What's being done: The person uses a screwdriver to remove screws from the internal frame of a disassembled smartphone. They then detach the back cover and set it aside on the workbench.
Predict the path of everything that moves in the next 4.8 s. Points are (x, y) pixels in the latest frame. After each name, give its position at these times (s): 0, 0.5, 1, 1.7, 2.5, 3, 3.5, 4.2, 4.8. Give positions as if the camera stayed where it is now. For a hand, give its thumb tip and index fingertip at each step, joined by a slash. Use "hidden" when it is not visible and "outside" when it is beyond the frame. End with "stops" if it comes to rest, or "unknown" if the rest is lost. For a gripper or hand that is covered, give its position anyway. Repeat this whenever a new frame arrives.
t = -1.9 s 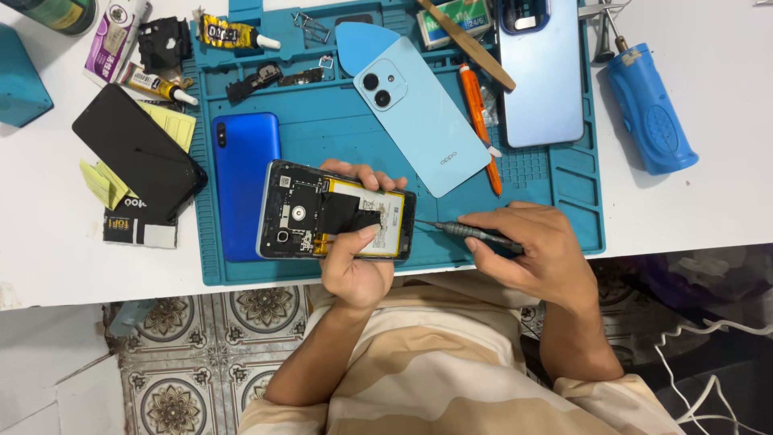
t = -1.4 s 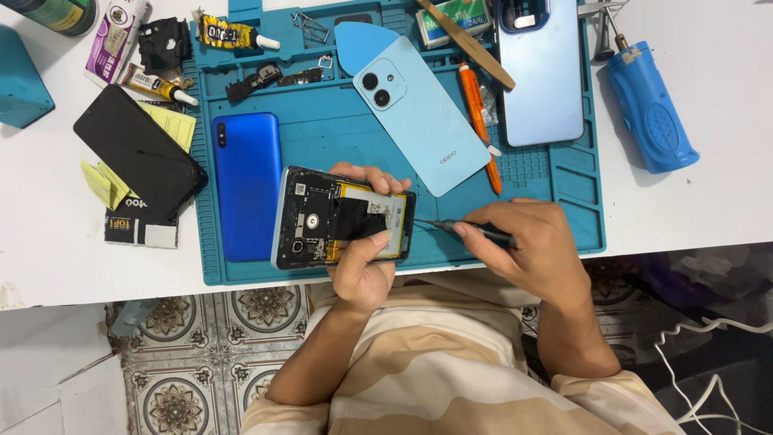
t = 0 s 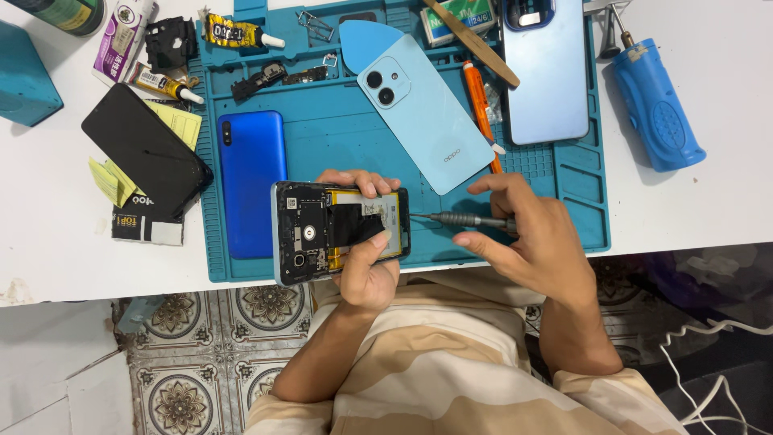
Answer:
opened smartphone with exposed battery: (339, 230) (296, 272) (236, 247) (267, 262) (206, 279) (179, 219) (158, 164) (164, 157) (129, 177)
gray precision screwdriver: (471, 220) (436, 254) (381, 236) (405, 248) (352, 263) (332, 211) (314, 165) (316, 152) (288, 171)
left hand: (383, 241)/(350, 177) (339, 279)/(305, 215) (283, 258)/(249, 194) (306, 274)/(274, 211) (246, 286)/(214, 223) (222, 233)/(188, 170) (200, 177)/(166, 113) (207, 166)/(171, 103) (172, 183)/(136, 120)
right hand: (458, 239)/(480, 187) (433, 258)/(441, 238) (375, 247)/(386, 225) (397, 258)/(406, 237) (341, 272)/(352, 251) (321, 223)/(332, 204) (301, 171)/(314, 156) (314, 168)/(322, 139) (285, 182)/(294, 162)

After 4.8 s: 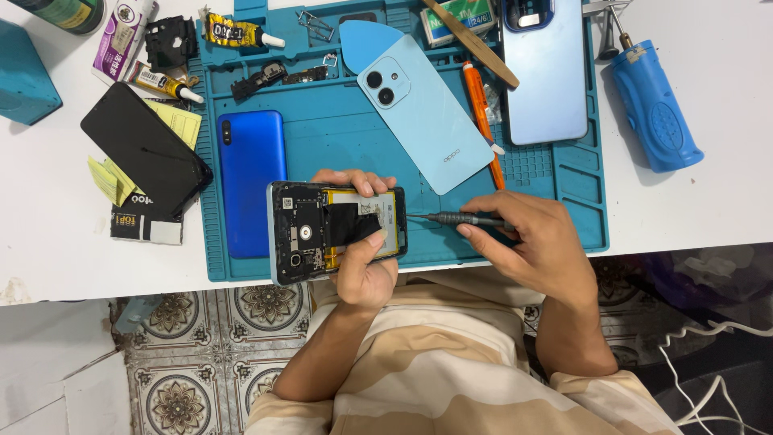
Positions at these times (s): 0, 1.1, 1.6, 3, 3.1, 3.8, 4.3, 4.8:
opened smartphone with exposed battery: (336, 230) (483, 209) (590, 190) (456, 186) (453, 186) (413, 160) (285, 164) (282, 157)
gray precision screwdriver: (466, 219) (587, 202) (684, 184) (569, 178) (566, 177) (489, 163) (379, 168) (367, 176)
left hand: (378, 237)/(342, 172) (517, 227)/(497, 160) (624, 208)/(605, 138) (493, 199)/(464, 132) (489, 199)/(460, 132) (450, 171)/(420, 105) (327, 171)/(297, 119) (327, 176)/(296, 114)
right hand: (465, 231)/(471, 209) (585, 211)/(590, 195) (673, 203)/(687, 155) (561, 192)/(566, 170) (561, 190)/(564, 168) (476, 153)/(507, 149) (375, 155)/(375, 132) (363, 150)/(373, 135)

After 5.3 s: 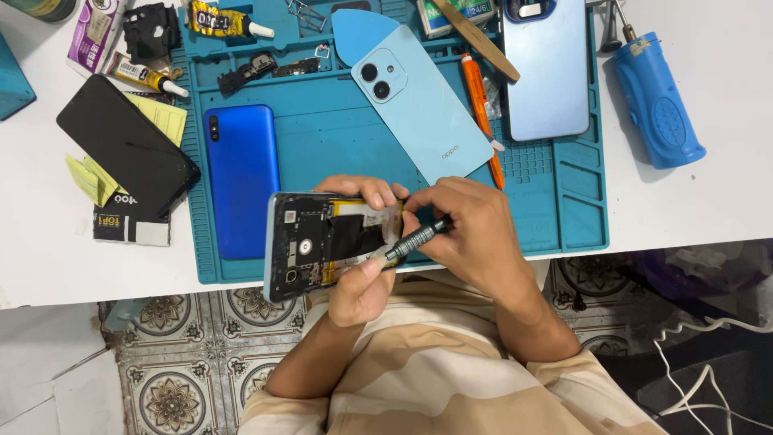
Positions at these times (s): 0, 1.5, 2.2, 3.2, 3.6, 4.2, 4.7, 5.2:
opened smartphone with exposed battery: (335, 242) (248, 222) (277, 219) (287, 216) (286, 210) (326, 180) (320, 176) (317, 180)
gray precision screwdriver: (408, 244) (425, 200) (420, 201) (414, 217) (416, 214) (451, 180) (445, 176) (441, 179)
left hand: (376, 266)/(355, 197) (292, 224)/(246, 154) (320, 220)/(281, 163) (324, 235)/(301, 152) (324, 226)/(300, 148) (366, 190)/(340, 120) (361, 186)/(333, 116) (356, 191)/(328, 120)
right hand: (403, 222)/(415, 209) (418, 214)/(430, 188) (412, 214)/(422, 195) (401, 222)/(406, 203) (402, 228)/(432, 167) (445, 192)/(467, 143) (436, 190)/(453, 167) (434, 197)/(463, 137)

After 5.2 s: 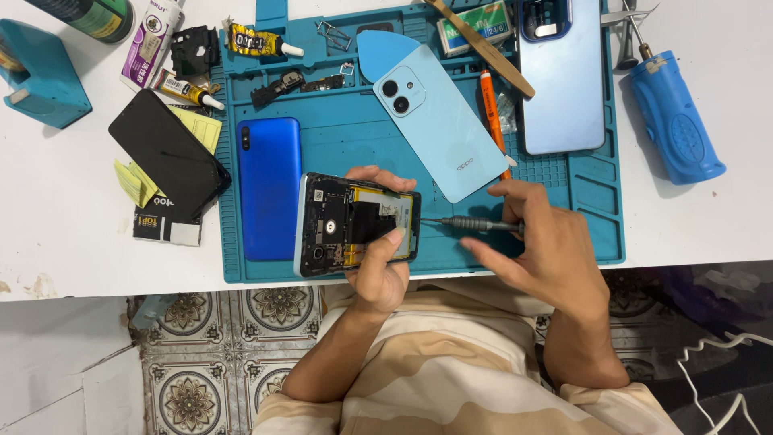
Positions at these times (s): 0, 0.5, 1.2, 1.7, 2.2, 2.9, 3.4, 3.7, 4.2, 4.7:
opened smartphone with exposed battery: (358, 226) (357, 235) (348, 249) (341, 223) (319, 232) (284, 236) (279, 239) (287, 242) (303, 244) (309, 245)
gray precision screwdriver: (476, 224) (518, 214) (508, 176) (644, 207) (557, 211) (448, 255) (404, 262) (403, 260) (414, 256) (420, 254)
dark blue pry knife with metal tip: hidden hidden hidden (569, 173) (539, 180) (427, 232) (376, 242) (375, 242) (386, 242) (392, 243)
left hand: (395, 237)/(370, 169) (396, 244)/(369, 175) (392, 251)/(360, 170) (376, 243)/(351, 161) (360, 238)/(321, 173) (321, 244)/(290, 182) (318, 245)/(287, 185) (325, 247)/(294, 187) (341, 251)/(311, 189) (348, 253)/(318, 191)
right hand: (468, 240)/(499, 184) (499, 220)/(524, 207) (488, 176)/(499, 172) (631, 180)/(628, 190) (531, 189)/(535, 178) (449, 265)/(434, 228) (411, 271)/(385, 240) (408, 271)/(382, 241) (420, 267)/(398, 241) (427, 265)/(403, 245)

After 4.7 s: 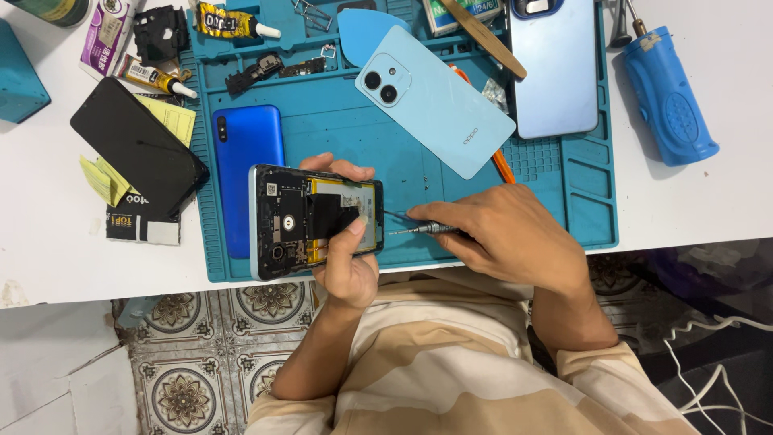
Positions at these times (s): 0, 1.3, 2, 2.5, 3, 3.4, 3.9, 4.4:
opened smartphone with exposed battery: (316, 220) (300, 215) (278, 207) (277, 197) (267, 190) (272, 187) (274, 193) (263, 199)
gray precision screwdriver: (435, 227) (397, 253) (399, 239) (405, 213) (393, 208) (381, 219) (379, 235) (392, 227)
dark blue pry knife with metal tip: (403, 216) (385, 219) (373, 213) (368, 199) (358, 193) (360, 196) (364, 201) (372, 203)
left hand: (360, 227)/(324, 160) (343, 215)/(306, 156) (324, 217)/(283, 148) (324, 220)/(288, 132) (315, 216)/(278, 130) (321, 217)/(289, 134) (294, 184)/(283, 141) (286, 190)/(266, 143)
right hand: (442, 238)/(415, 217) (410, 260)/(392, 221) (401, 251)/(383, 213) (410, 223)/(379, 194) (399, 219)/(372, 191) (393, 234)/(371, 197) (393, 244)/(373, 202) (387, 235)/(381, 199)

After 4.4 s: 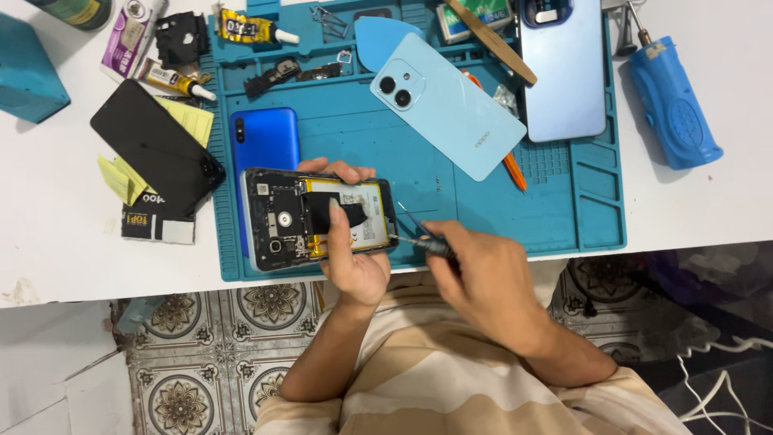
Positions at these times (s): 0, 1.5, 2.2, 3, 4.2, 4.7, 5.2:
opened smartphone with exposed battery: (319, 219) (288, 215) (293, 209) (299, 207) (301, 196) stops
gray precision screwdriver: (435, 245) (470, 171) (445, 216) (429, 198) (435, 189) (425, 183) (423, 189)
dark blue pry knife with metal tip: (418, 222) (440, 145) (426, 137) stops
left hand: (343, 210)/(320, 164) (298, 216)/(300, 165) (287, 204)/(301, 160) (309, 203)/(312, 157) (312, 194)/(313, 147) stops
right hand: (429, 253)/(424, 218) (453, 176)/(462, 160) (436, 216)/(449, 202) (424, 194)/(443, 184) (412, 193)/(432, 167) (417, 197)/(444, 160) (410, 204)/(411, 168)

